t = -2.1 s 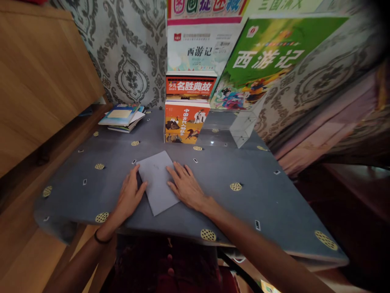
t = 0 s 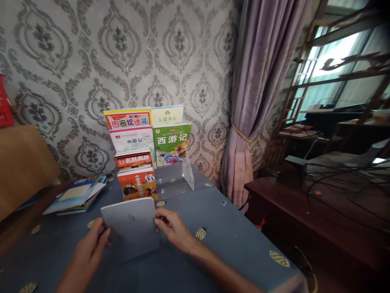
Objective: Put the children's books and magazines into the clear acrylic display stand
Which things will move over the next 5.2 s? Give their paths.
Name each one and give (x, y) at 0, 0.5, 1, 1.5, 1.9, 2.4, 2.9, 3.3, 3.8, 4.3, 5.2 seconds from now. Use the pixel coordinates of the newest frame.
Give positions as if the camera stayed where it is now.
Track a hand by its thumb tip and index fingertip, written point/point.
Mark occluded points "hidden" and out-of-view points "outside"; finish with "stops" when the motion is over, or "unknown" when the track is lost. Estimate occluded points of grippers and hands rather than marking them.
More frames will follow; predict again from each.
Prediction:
gray notebook: (132, 229) (156, 228) (175, 147) (174, 136) (174, 138) (176, 138) (180, 142) (180, 139) (186, 159) (194, 171) (189, 185)
left hand: (114, 231)/(111, 232) (139, 213)/(139, 205) (161, 145)/(163, 138) (160, 137)/(165, 131) (160, 139)/(165, 134) (161, 139)/(166, 130) (167, 145)/(169, 145) (165, 141)/(168, 141) (170, 159)/(170, 163) (176, 172)/(176, 175) (175, 176)/(176, 176)
right hand: (153, 220)/(153, 224) (170, 207)/(173, 211) (192, 146)/(193, 146) (188, 134)/(185, 133) (188, 136)/(184, 134) (188, 136)/(184, 134) (193, 140)/(189, 137) (194, 139)/(192, 139) (198, 162)/(197, 164) (201, 176)/(202, 177) unknown

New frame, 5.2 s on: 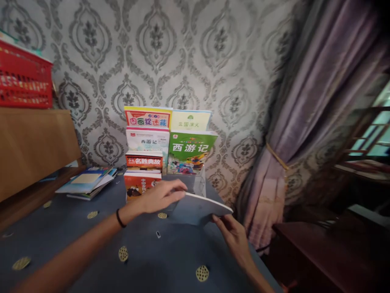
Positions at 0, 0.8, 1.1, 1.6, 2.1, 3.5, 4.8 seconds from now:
gray notebook: (198, 209) (197, 229) (196, 231) (196, 231) (203, 222) (205, 140) (193, 150)
left hand: (183, 192)/(184, 193) (183, 139)/(182, 137) (183, 138)/(183, 135) (165, 134)/(166, 128) (178, 154)/(179, 153) (182, 142)/(178, 145) (175, 152)/(172, 156)

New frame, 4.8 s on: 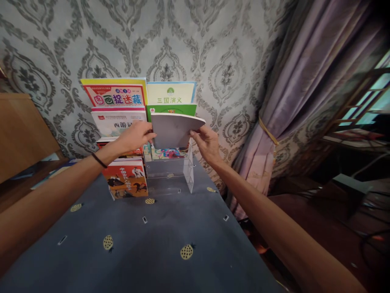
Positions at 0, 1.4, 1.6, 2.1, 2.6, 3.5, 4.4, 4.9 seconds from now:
gray notebook: (173, 131) (172, 140) (173, 139) (172, 139) (171, 140) (169, 137) stops
left hand: (154, 135)/(151, 139) (154, 122)/(155, 124) (154, 121)/(154, 125) (153, 120)/(153, 124) (149, 122)/(153, 122) (126, 167)/(132, 167) (57, 193)/(60, 187) (79, 177)/(71, 174)
right hand: (190, 131)/(188, 131) (188, 139)/(189, 136) (190, 137)/(190, 135) (191, 135)/(189, 134) (190, 138)/(187, 137) (186, 165)/(183, 163) (106, 237)/(107, 242) (93, 239)/(99, 242)

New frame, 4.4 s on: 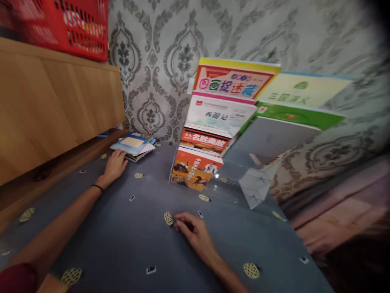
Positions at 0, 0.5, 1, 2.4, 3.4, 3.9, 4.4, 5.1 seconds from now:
blue children's book with carp cover: (131, 144) (134, 142) (134, 141) (155, 228) (155, 225) (153, 226) stops
left hand: (127, 159)/(129, 155) (142, 150)/(135, 146) (142, 152)/(142, 149) (134, 207)/(133, 205) (130, 204)/(137, 193) (131, 204)/(137, 193) (130, 203)/(135, 190) (132, 200)/(140, 195)
right hand: (176, 219)/(172, 221) (164, 214)/(162, 217) (164, 216)/(161, 219) (178, 215)/(172, 209) (130, 221)/(139, 199) (150, 224)/(160, 202) (164, 224)/(171, 204) (155, 235)/(159, 214)

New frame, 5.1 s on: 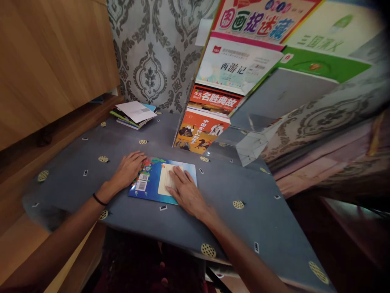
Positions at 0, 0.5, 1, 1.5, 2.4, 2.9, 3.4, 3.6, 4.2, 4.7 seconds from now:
blue children's book with carp cover: (163, 181) (167, 182) (167, 180) (168, 180) (167, 181) (167, 181) (166, 180) (168, 179) (174, 173) (152, 172)
left hand: (142, 162)/(148, 158) (159, 169)/(164, 165) (191, 193)/(200, 190) (180, 194)/(188, 189) (132, 192)/(140, 181) (147, 199)/(152, 187) (148, 202)/(174, 190) (151, 200)/(171, 188) (142, 181)/(139, 189) (139, 167)/(139, 167)
right hand: (166, 187)/(167, 172) (196, 169)/(190, 158) (198, 166)/(191, 156) (191, 172)/(187, 162) (188, 176)/(184, 165) (188, 176)/(183, 166) (188, 176)/(183, 167) (187, 176)/(183, 168) (206, 157)/(177, 171) (176, 180)/(170, 182)

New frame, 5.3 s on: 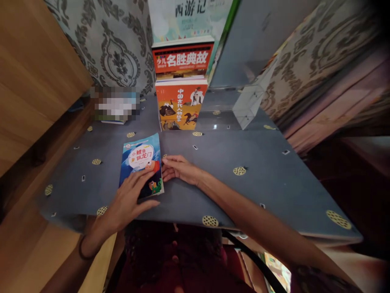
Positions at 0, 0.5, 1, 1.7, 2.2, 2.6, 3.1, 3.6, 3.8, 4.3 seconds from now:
left hand: (156, 196)/(156, 171) (153, 192)/(154, 175) (148, 188)/(153, 175) (147, 188)/(154, 175) (155, 193)/(156, 176) (152, 191)/(154, 175) (146, 188)/(153, 183) (142, 187)/(144, 193) (142, 188)/(145, 193) (139, 186)/(143, 185)
right hand: (158, 160)/(161, 165) (159, 174)/(158, 168) (160, 178)/(157, 168) (161, 189)/(153, 169) (159, 189)/(152, 168) (159, 187)/(151, 169) (158, 189)/(151, 169) (158, 192)/(150, 168) (157, 193)/(150, 169) (156, 197)/(147, 166)

